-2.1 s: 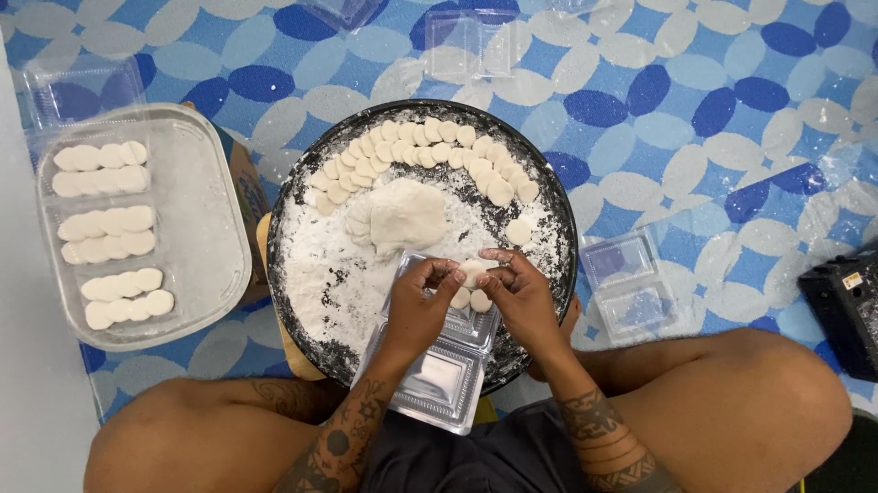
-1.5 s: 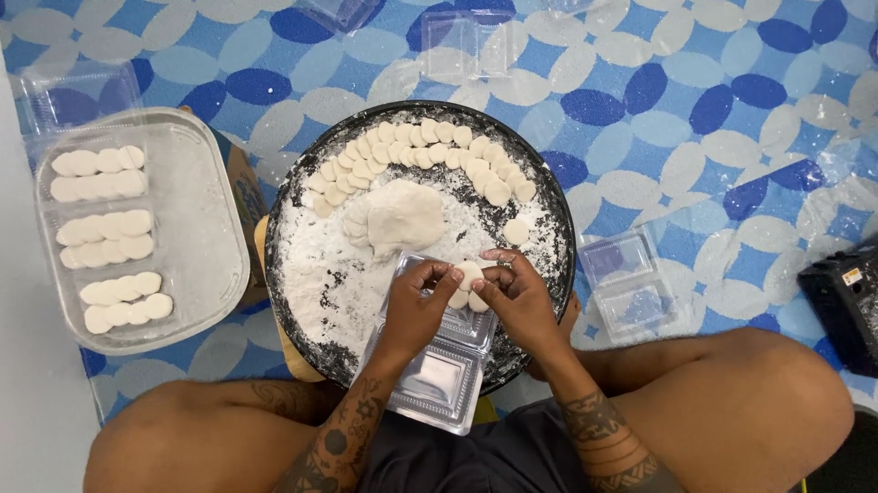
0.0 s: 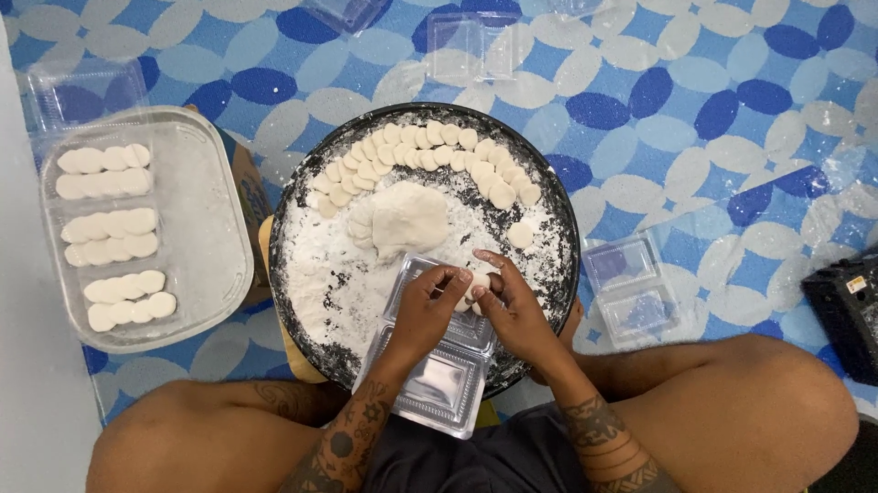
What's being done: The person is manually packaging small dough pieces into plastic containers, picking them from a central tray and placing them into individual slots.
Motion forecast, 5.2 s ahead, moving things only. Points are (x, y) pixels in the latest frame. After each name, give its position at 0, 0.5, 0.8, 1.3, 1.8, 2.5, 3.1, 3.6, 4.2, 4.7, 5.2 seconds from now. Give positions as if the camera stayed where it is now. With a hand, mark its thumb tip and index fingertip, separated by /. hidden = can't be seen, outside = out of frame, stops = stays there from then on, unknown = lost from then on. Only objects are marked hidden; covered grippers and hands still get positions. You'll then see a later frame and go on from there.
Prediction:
left hand: (472, 271)/(475, 283) (459, 267)/(461, 277) (473, 275)/(472, 282) (480, 280)/(475, 286) (467, 286)/(463, 261) (470, 285)/(473, 278) (465, 279)/(463, 266) (472, 287)/(474, 272) (458, 278)/(454, 276) (477, 290)/(463, 269) (472, 287)/(461, 270)
right hand: (476, 290)/(472, 249) (472, 293)/(477, 262) (478, 285)/(478, 271) (471, 289)/(473, 275) (481, 288)/(483, 260) (478, 287)/(478, 276) (476, 295)/(482, 262) (492, 278)/(498, 253) (479, 289)/(486, 265) (480, 292)/(490, 259) (489, 280)/(488, 268)

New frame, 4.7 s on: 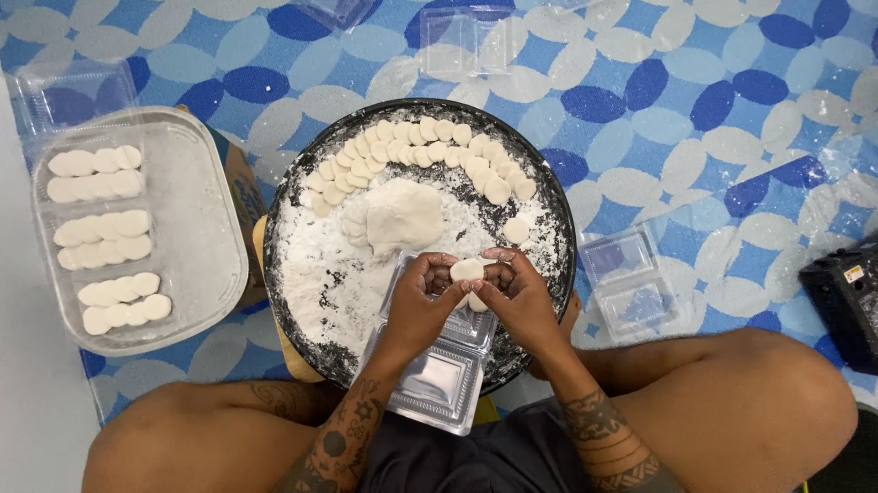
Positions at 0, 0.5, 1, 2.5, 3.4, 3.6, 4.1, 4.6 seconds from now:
left hand: (472, 285)/(458, 265) (467, 283)/(456, 265) (464, 281)/(455, 261) (469, 275)/(468, 278) (481, 301)/(472, 261) (475, 295)/(466, 258) (463, 281)/(458, 250) (477, 301)/(470, 261)

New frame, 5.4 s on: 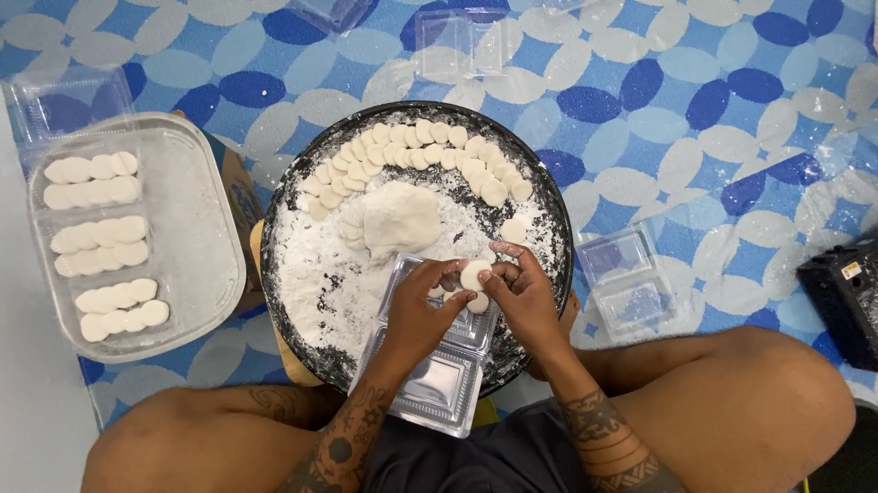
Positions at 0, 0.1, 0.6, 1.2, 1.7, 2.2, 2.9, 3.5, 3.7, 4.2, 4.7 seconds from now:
left hand: (472, 296)/(464, 266) (470, 295)/(461, 266) (467, 296)/(458, 255) (472, 300)/(467, 266) (475, 303)/(468, 264) (464, 286)/(461, 270) (461, 279)/(459, 273) (465, 276)/(456, 279) (464, 275)/(455, 277) (461, 271)/(460, 277) (452, 268)/(456, 279)
right hand: (485, 279)/(494, 244) (483, 277)/(491, 244) (479, 279)/(480, 260) (474, 287)/(482, 249) (476, 283)/(480, 258) (478, 283)/(484, 251) (478, 282)/(483, 254) (469, 287)/(475, 259) stops

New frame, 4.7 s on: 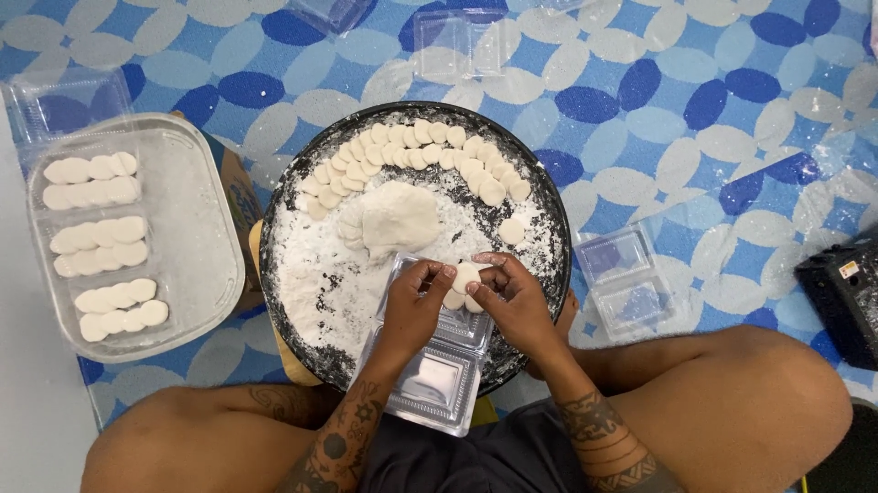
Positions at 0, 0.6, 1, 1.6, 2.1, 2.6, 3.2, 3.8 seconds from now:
left hand: (451, 267)/(454, 278) (455, 275)/(463, 261) (455, 274)/(458, 270) (458, 275)/(444, 258) (458, 270)/(459, 276) stops

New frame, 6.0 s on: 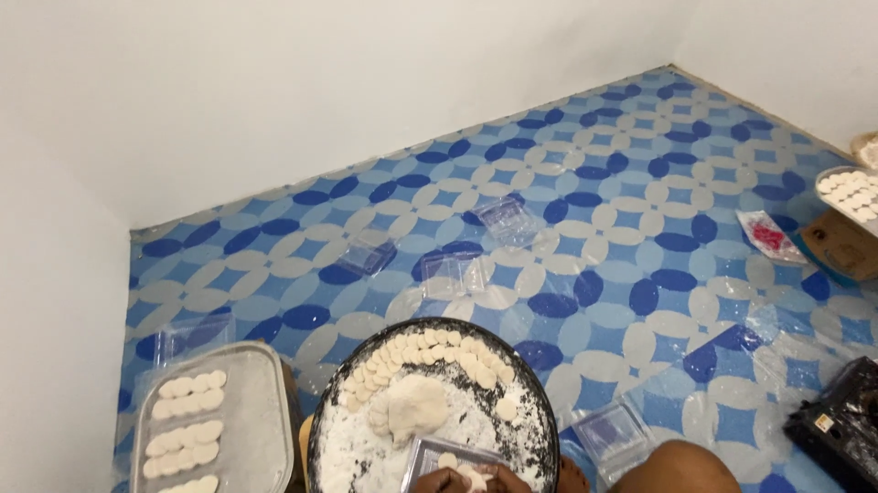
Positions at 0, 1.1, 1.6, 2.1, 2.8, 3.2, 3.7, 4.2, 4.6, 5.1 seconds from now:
small white dough disc: (472, 478) (470, 471) (475, 485) (486, 491) (484, 433) (459, 413) (461, 406) (464, 415) stops
right hand: (475, 468)/(471, 459) (479, 477)/(471, 450) (474, 488)/(466, 450) outside/(476, 449) (484, 427)/(475, 396) (471, 415)/(464, 389) (475, 409)/(473, 395) (473, 415)/(465, 415) (479, 411)/(474, 412) (475, 415)/(474, 405)

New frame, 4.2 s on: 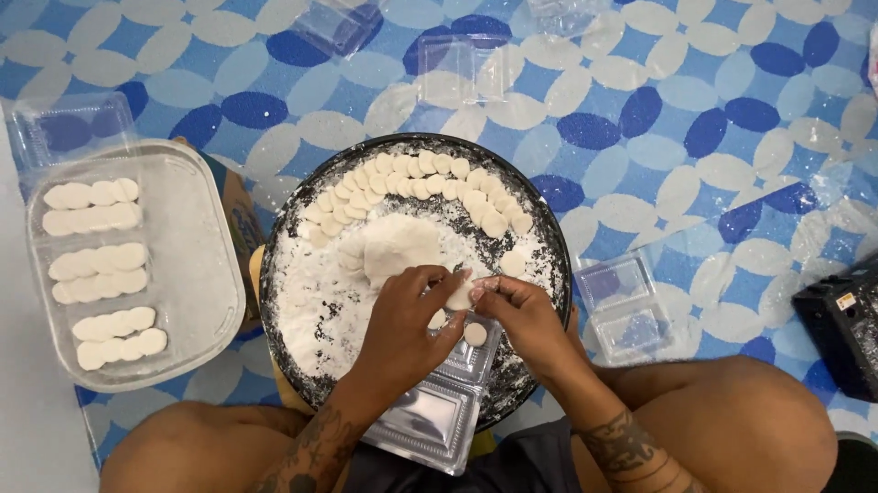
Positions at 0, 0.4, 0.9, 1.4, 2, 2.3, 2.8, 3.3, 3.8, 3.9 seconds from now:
left hand: (463, 315)/(467, 276) (455, 293)/(446, 268) (454, 293)/(450, 271) (451, 291)/(454, 274) (447, 285)/(449, 266) (448, 280)/(457, 274) (467, 307)/(458, 273) (463, 300)/(454, 267) (458, 295)/(443, 267) (458, 294)/(442, 266)
right hand: (473, 293)/(462, 289) (481, 285)/(472, 282) (475, 290)/(474, 273) (470, 295)/(473, 274) (470, 295)/(472, 271) (468, 296)/(467, 274) (472, 291)/(469, 270) (470, 294)/(470, 269) (464, 300)/(466, 281) (465, 298)/(466, 282)

